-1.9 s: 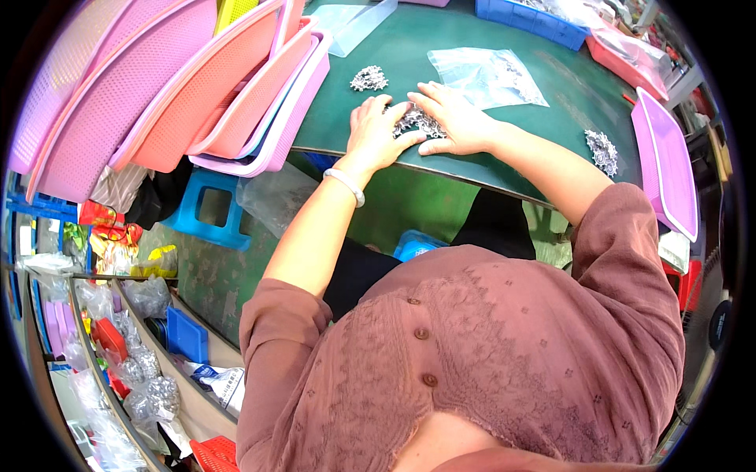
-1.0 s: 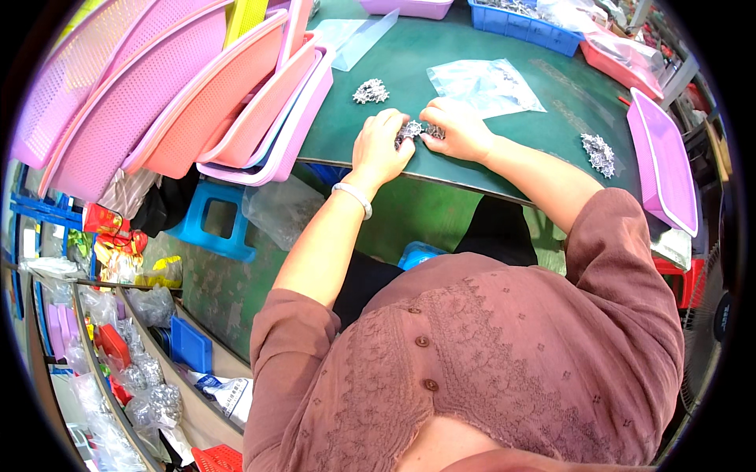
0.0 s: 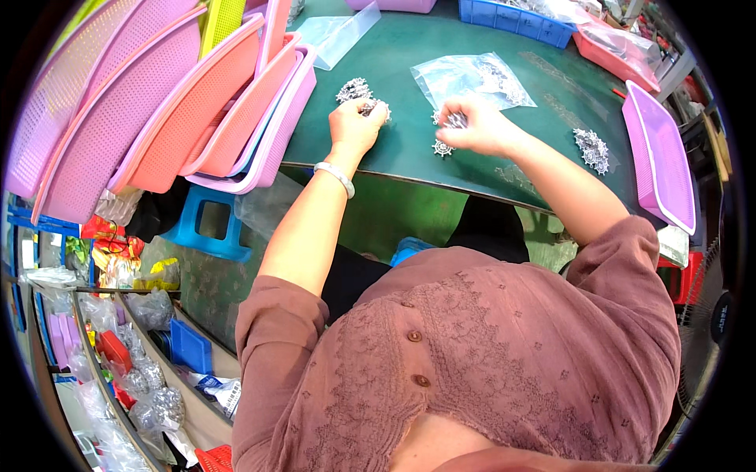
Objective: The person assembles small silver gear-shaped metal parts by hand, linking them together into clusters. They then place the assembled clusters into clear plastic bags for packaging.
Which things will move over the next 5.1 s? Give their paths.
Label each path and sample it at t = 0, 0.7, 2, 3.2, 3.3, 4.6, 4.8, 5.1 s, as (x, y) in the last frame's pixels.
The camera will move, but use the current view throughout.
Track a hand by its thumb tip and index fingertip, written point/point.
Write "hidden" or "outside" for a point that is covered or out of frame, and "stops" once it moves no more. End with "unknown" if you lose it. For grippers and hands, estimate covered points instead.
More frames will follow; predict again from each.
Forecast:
large bunch of silver gear-shaped parts: (373, 110) (361, 115) (363, 111) (350, 130) (350, 128) (337, 128) (335, 129) (331, 134)
left hand: (384, 105)/(375, 107) (351, 98)/(361, 94) (339, 98)/(356, 89) (324, 123)/(334, 116) (325, 122)/(336, 115) (313, 120)/(325, 108) (312, 120)/(324, 109) (306, 127)/(320, 111)
right hand: (441, 134)/(446, 125) (438, 131)/(444, 120) (434, 103)/(429, 84) (407, 130)/(412, 123) (408, 128)/(413, 121) (345, 65)/(347, 55) (355, 77)/(351, 75) (340, 100)/(331, 93)

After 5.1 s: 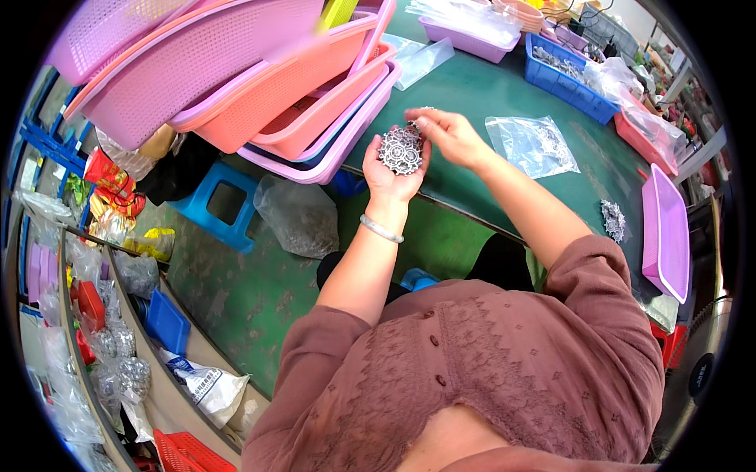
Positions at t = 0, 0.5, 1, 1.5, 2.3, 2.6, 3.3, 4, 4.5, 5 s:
large bunch of silver gear-shaped parts: (400, 151) (372, 214) (334, 251) (324, 271) (305, 279) (282, 288) (249, 303) (248, 288) stops
small bunch of silver gear-shaped parts: (418, 122) (417, 122) (424, 121) (465, 101) (456, 120) (455, 123) (292, 227) (304, 221) stops
left hand: (378, 137)/(397, 126) (348, 196)/(366, 183) (311, 237)/(326, 222) (300, 258)/(313, 244) (281, 269)/(291, 256) (258, 281)/(266, 268) (224, 302)/(229, 285) (224, 293)/(226, 269) stops
right hand: (422, 122)/(412, 112) (414, 129)/(413, 116) (426, 123)/(424, 117) (451, 109)/(453, 103) (453, 128)/(454, 117) (452, 110)/(449, 107) (286, 206)/(270, 216) (307, 180)/(280, 206) (308, 182)/(283, 210) (306, 190)/(286, 213)

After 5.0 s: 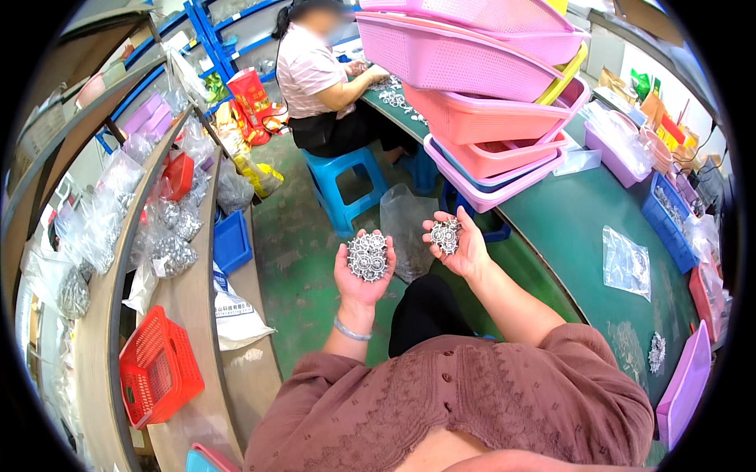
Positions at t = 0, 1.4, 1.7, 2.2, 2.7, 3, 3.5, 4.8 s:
large bunch of silver gear-shaped parts: (367, 256) (550, 233) (567, 229) (571, 229) (583, 246) (580, 236) (573, 236) (573, 236)
small bunch of silver gear-shaped parts: (445, 235) (590, 269) (598, 276) (596, 279) (595, 285) (598, 278) (632, 296) (621, 286)
left hand: (343, 246)/(360, 231) (544, 209)/(560, 215) (565, 205)/(572, 212) (574, 209)/(577, 213) (582, 250)/(586, 244) (576, 250)/(585, 232) (629, 267)/(634, 273) (617, 277)/(636, 266)
right hand: (461, 208)/(437, 215) (601, 250)/(592, 253) (606, 258)/(599, 260) (605, 261)/(598, 264) (606, 265)/(600, 266) (610, 263)/(600, 261) (654, 295)/(643, 275) (626, 357)/(622, 346)

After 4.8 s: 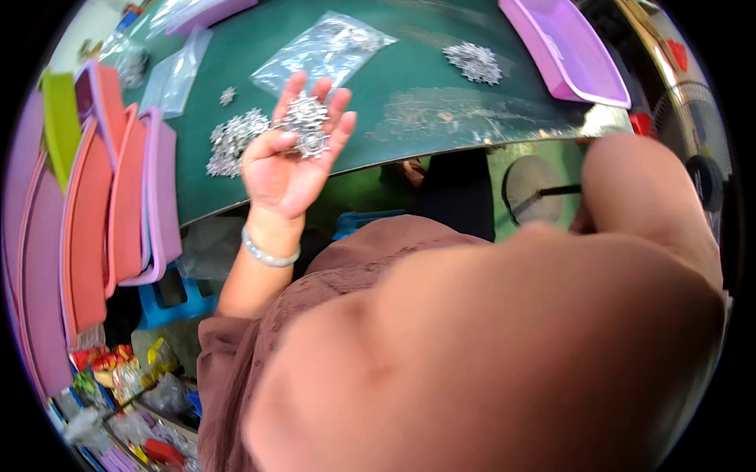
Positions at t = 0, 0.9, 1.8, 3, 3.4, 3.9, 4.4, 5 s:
left hand: (282, 139)/(295, 78) (271, 95)/(315, 75) (272, 101)/(316, 78) (268, 110)/(318, 86) (271, 109)/(310, 89) (270, 106)/(307, 86) (264, 106)/(305, 83) (263, 105)/(308, 81)
right hand: (368, 314)/(335, 322) (346, 107)/(339, 95) (349, 97)/(337, 97) (317, 125)/(317, 118) (328, 98)/(329, 98) (340, 90)/(332, 87) (331, 129)/(324, 96) (334, 130)/(324, 93)

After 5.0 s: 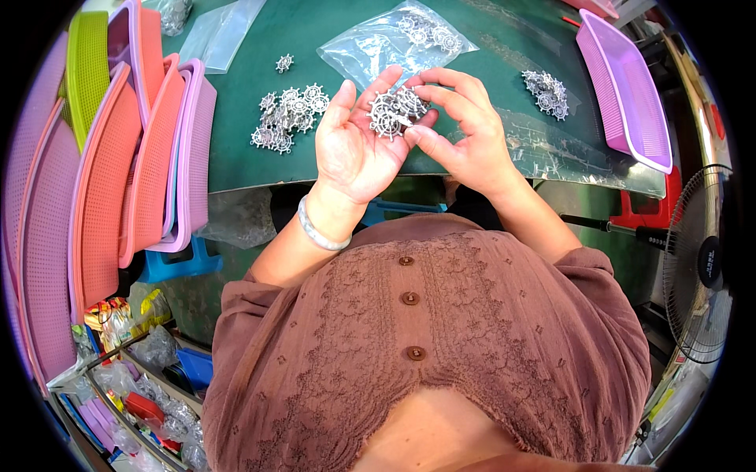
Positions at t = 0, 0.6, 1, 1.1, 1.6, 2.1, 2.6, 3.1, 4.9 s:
small bunch of silver gear-shaped parts: (396, 112) (390, 128) (387, 115) (381, 113) (376, 129) (349, 129) (242, 44) (254, 45) (261, 47)
left hand: (345, 83)/(399, 71) (369, 92)/(398, 90) (394, 98)/(394, 81) (395, 112)/(395, 94) (397, 131)/(399, 121) (371, 132)/(368, 117) (264, 40)/(258, 25) (275, 38)/(269, 27) (283, 34)/(281, 28)
right hand: (417, 132)/(420, 92) (402, 148)/(403, 116) (505, 54)/(505, 34) (551, 26)/(550, 16) outside outside outside outside unknown

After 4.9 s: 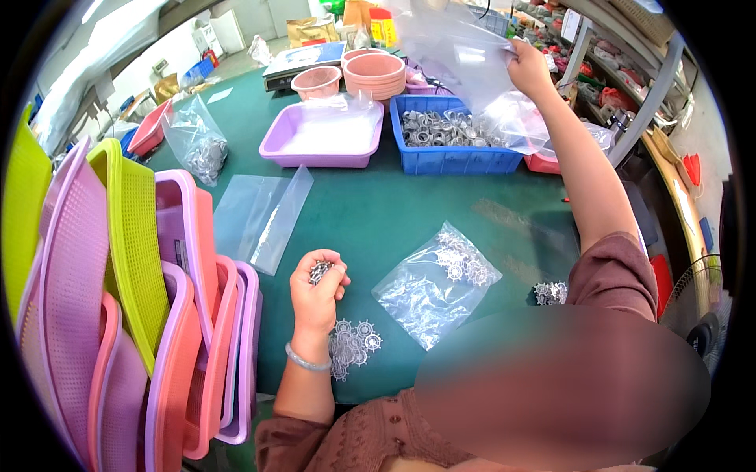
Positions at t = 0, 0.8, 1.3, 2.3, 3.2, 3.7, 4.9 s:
small bunch of silver gear-shaped parts: (320, 273) (323, 270) (326, 270) (368, 332) (449, 350) (428, 380) (440, 345)
stack of large clear plastic bags: (458, 53) (435, 106) (435, 106) (435, 106) (435, 106) (435, 106) hidden
empty clear plastic bag: (338, 120) (338, 120) (317, 129) (442, 331) (480, 355) (465, 353) (423, 361)
left hand: (341, 263)/(339, 256) (344, 264)/(341, 256) (347, 264)/(344, 256) (375, 300)/(378, 302) (473, 348)/(465, 345) (428, 349)/(444, 349) (431, 327)/(453, 318)
right hand: (503, 58)/(498, 46) (346, 145)/(347, 125) (332, 149)/(340, 146) (493, 326)/(487, 315) (486, 331)/(480, 331) (473, 336)/(473, 336) (455, 348)/(450, 331)

